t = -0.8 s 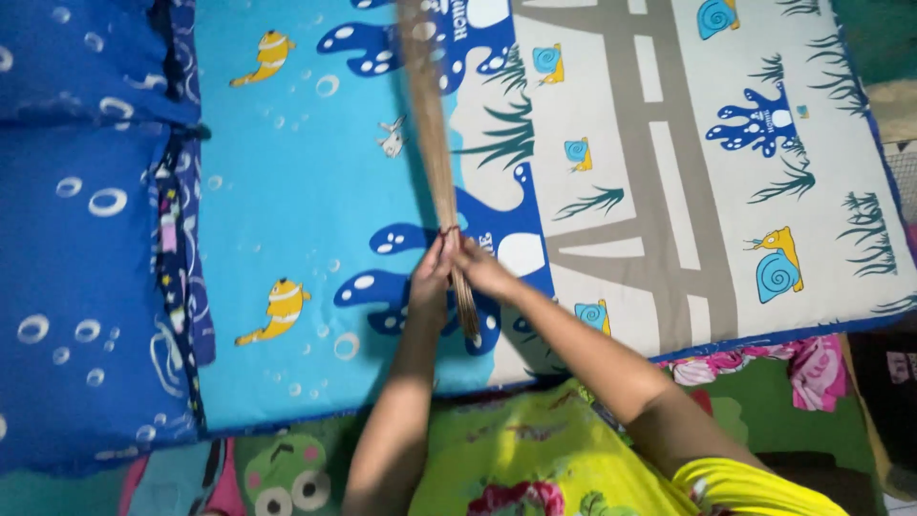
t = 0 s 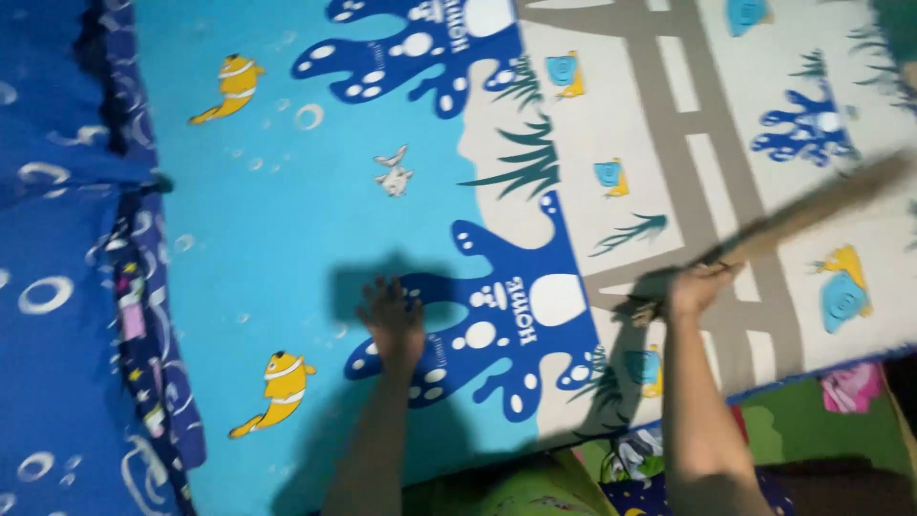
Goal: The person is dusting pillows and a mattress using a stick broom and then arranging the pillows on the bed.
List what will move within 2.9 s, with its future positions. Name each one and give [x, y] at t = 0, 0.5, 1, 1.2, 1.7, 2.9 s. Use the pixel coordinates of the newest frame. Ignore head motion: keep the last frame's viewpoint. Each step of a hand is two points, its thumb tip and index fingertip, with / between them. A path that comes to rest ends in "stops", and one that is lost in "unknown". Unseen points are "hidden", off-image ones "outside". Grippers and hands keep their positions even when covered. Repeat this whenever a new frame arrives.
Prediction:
brown stick broom: [781, 229] [353, 163] [737, 134] [471, 46] [773, 42] outside
left hand: [419, 302]/[396, 277] [418, 316]/[400, 288] [433, 205]/[415, 179] [443, 181]/[418, 156] [460, 173]/[432, 150] [529, 206]/[504, 180]
right hand: [697, 267]/[730, 262] [448, 234]/[442, 231] [641, 218]/[649, 214] [522, 160]/[529, 124] [747, 120]/[762, 90] [852, 299]/[885, 289]

